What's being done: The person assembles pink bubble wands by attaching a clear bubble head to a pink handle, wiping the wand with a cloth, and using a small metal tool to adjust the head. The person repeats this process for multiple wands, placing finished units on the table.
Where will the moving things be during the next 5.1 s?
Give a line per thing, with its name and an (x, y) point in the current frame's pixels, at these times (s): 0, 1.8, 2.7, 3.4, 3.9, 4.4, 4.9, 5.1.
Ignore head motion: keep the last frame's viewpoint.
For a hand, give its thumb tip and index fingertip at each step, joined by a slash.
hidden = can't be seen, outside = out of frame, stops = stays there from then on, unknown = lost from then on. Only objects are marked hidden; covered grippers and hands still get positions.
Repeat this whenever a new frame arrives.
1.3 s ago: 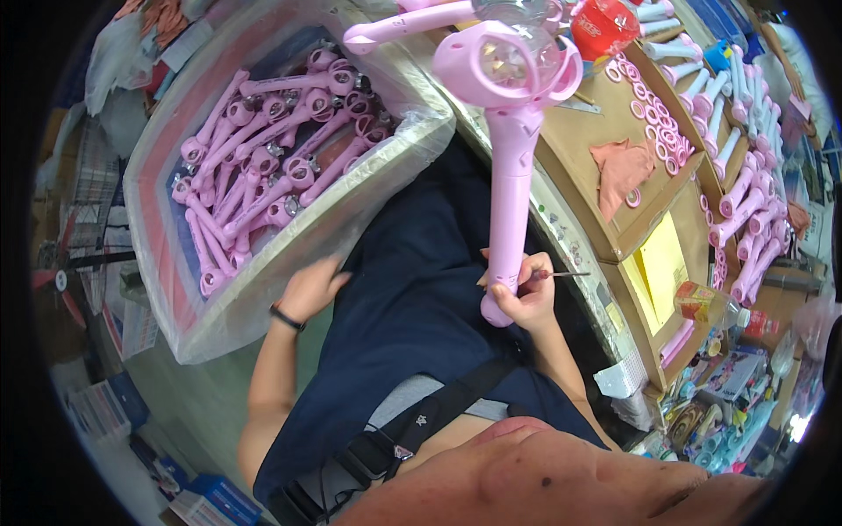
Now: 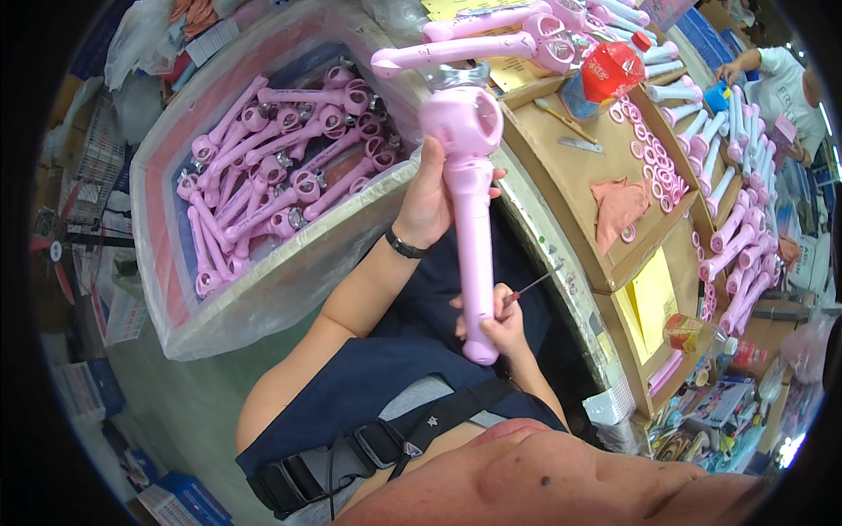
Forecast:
pink wand with silver crown: (468, 200) (432, 161) (394, 150) (395, 192) (412, 194) (399, 187) (452, 205) (446, 204)
small red-handled screwdriver: (522, 292) (523, 264) (571, 189) stops
clear bottle of yellow liquid with white cap: (697, 337) (697, 337) (697, 337) (702, 336) (681, 266) stops
left hand: (428, 139)/(477, 133) (410, 135)/(433, 133) (418, 159)/(375, 123) (361, 171)/(394, 149) (371, 167)/(419, 154) (345, 178)/(391, 132) (378, 198)/(411, 151) (378, 199)/(405, 153)
right hand: (481, 320)/(497, 308) (517, 277)/(496, 283) (585, 220)/(594, 215) (711, 322)/(739, 351) (660, 260)/(699, 260) (660, 305)/(673, 298) stops

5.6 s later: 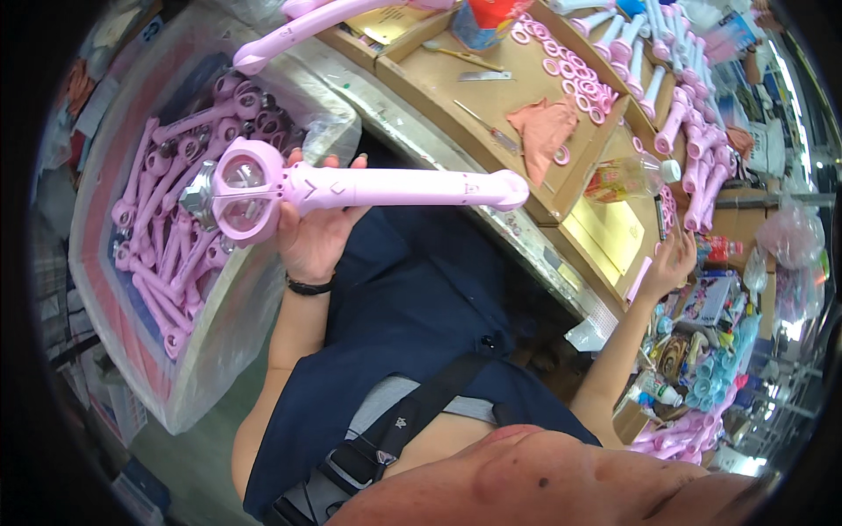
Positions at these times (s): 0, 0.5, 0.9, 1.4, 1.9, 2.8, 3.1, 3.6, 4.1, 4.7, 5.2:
pink wand with silver crown: (342, 188) (348, 217) (356, 215) (356, 217) (357, 220) (394, 81) (390, 91) (751, 148) (697, 114) hidden hidden
clear printed sticker label: hidden (451, 229) (451, 217) (447, 214) (445, 212) (408, 175) (419, 198) hidden hidden hidden hidden
left hand: (279, 210)/(296, 151) (298, 265)/(300, 182) (304, 265)/(305, 179) unknown
right hand: (672, 237)/(681, 236) (477, 213)/(475, 210) (475, 210)/(479, 208) (470, 209)/(475, 209) (444, 214)/(475, 193) (390, 248)/(408, 206) (414, 266)/(419, 225) (721, 198)/(707, 188) (678, 123)/(680, 131) (697, 155)/(694, 163) (727, 357)/(725, 358)

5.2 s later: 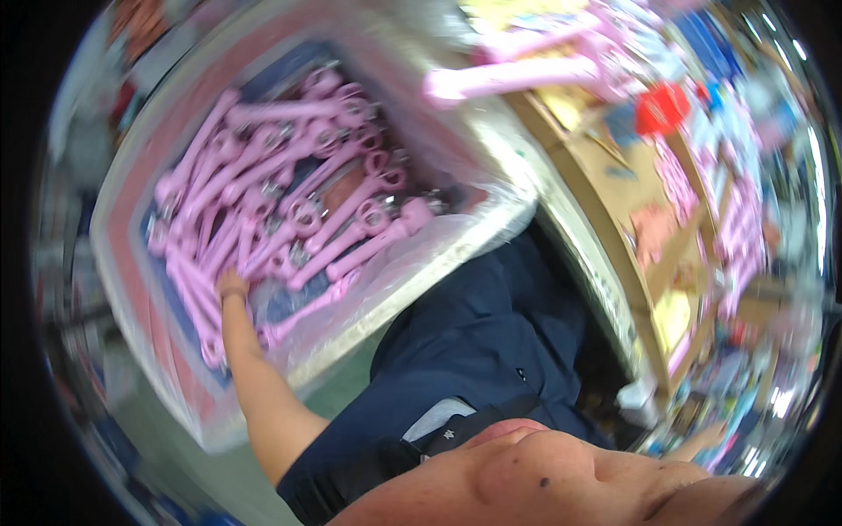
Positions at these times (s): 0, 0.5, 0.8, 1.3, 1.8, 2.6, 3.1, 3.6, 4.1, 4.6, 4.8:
pink wand with silver crown: hidden (279, 234) (187, 217) (624, 264) (610, 278) (642, 289) (633, 240) (518, 266) (519, 264) (550, 296) (559, 302)
salmon-colored cloth: (651, 230) (651, 230) (654, 226) (732, 274) (630, 267) (653, 270) (569, 289) (578, 330) (542, 341) (619, 289) (657, 255)
left hand: (247, 282)/(232, 265) (252, 296)/(247, 290) (266, 331)/(245, 306) (578, 349)/(577, 329) (575, 355)/(578, 336) (561, 337)/(571, 302) (548, 314)/(546, 274) (490, 293)/(521, 201) (477, 341)/(593, 206) (581, 280)/(567, 252) (589, 300)/(564, 265)
right hand: (728, 419)/(726, 420) (665, 269)/(663, 257) (667, 246)/(667, 241) (771, 263)/(782, 251) (689, 291)/(695, 277) (680, 273)/(664, 243) (560, 311)/(565, 285) (574, 320)/(581, 297) (568, 301)/(546, 301) (620, 308)/(602, 277) (638, 270)/(620, 247)

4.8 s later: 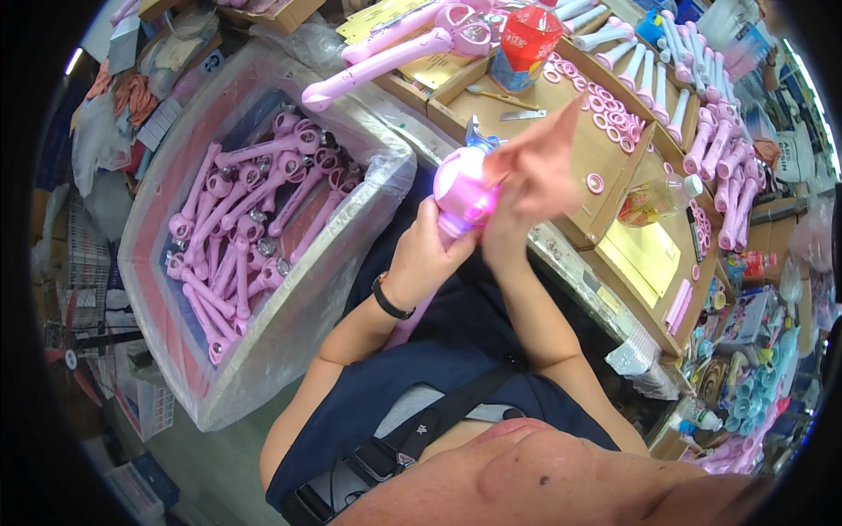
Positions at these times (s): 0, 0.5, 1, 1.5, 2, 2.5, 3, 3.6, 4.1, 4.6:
pink wand with silver crown: (446, 239) (454, 253) (461, 260) (462, 250) (463, 258) (461, 259) (458, 265) (413, 242) (373, 223) (422, 199)
salmon-colored cloth: (542, 164) (537, 170) (530, 199) (534, 210) (485, 177) (539, 203) (536, 222) (489, 265) (556, 134) (556, 130)
left hand: (477, 231)/(444, 204) (471, 243)/(475, 227) (452, 227)/(483, 241) (489, 271)/(455, 221) (479, 285)/(472, 239) (457, 258)/(478, 249) (447, 255)/(448, 219) (368, 198)/(425, 192) (315, 183)/(391, 179) (362, 164)/(346, 140)
right hand: (506, 180)/(491, 168) (544, 171)/(504, 148) (553, 175)/(509, 155) (555, 170)/(504, 154) (560, 169)/(490, 159) (553, 181)/(487, 170) (555, 233)/(530, 180) (437, 255)/(432, 245) (554, 154)/(576, 144) (440, 304)/(441, 278)

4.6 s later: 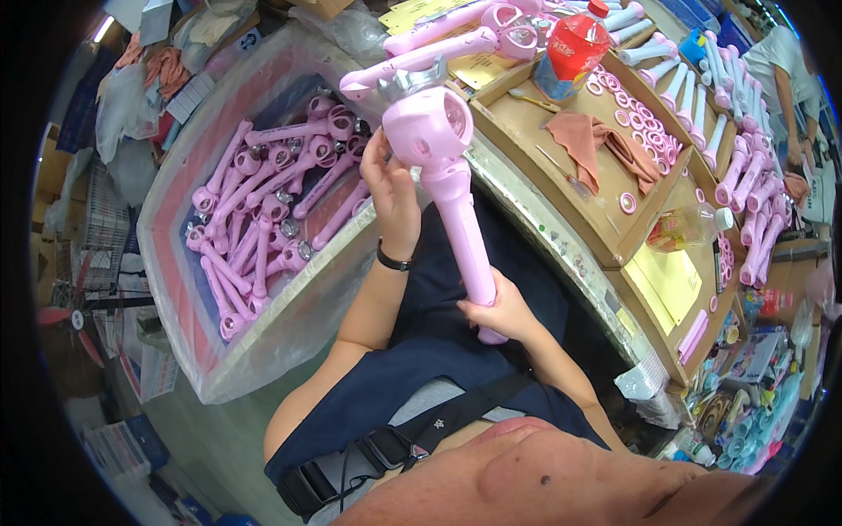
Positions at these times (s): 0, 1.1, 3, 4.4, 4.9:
pink wand with silver crown: (454, 200) (466, 213) (411, 220) (433, 224) (460, 252)
small red-handled screwdriver: (566, 174) (566, 174) (510, 225) (504, 230) (508, 243)
left hand: (397, 160)/(383, 133) (396, 159)/(380, 138) (375, 177)/(412, 151) (439, 223)/(414, 162) (469, 294)/(438, 206)
right hand: (461, 308)/(465, 282) (475, 294)/(490, 259) (525, 246)/(533, 229) (511, 243)/(516, 233) (526, 253)/(516, 272)

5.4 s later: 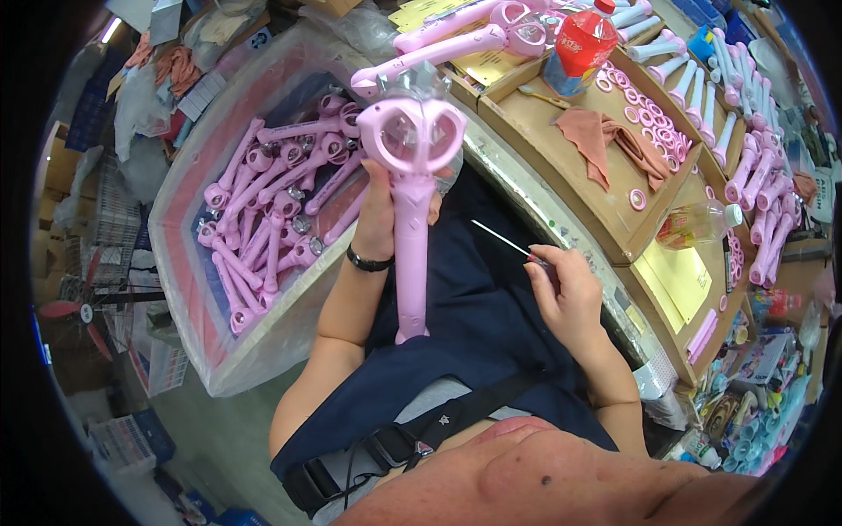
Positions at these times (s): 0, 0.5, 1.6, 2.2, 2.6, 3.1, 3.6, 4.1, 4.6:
pink wand with silver crown: (410, 206) (435, 210) (446, 216) (447, 217) (444, 220) (438, 219) (448, 227) (444, 222) (450, 225)
small red-handled screwdriver: (521, 250) (505, 230) (517, 226) (516, 231) (513, 232) (514, 239) (511, 240) (518, 230) (515, 249)
left hand: (361, 162)/(438, 155) (393, 167)/(455, 178) (455, 209)/(440, 170) (457, 213)/(443, 169) (451, 205)/(443, 173) (423, 178)/(450, 177) (437, 188)/(452, 179) (479, 224)/(429, 149) (476, 233)/(442, 154)
right hand: (531, 266)/(536, 253) (512, 245)/(521, 231) (533, 223)/(527, 232) (530, 233)/(524, 256) (521, 242)/(529, 240) (520, 255)/(533, 247) (517, 252)/(531, 243) (526, 235)/(525, 237) (533, 236)/(538, 274)

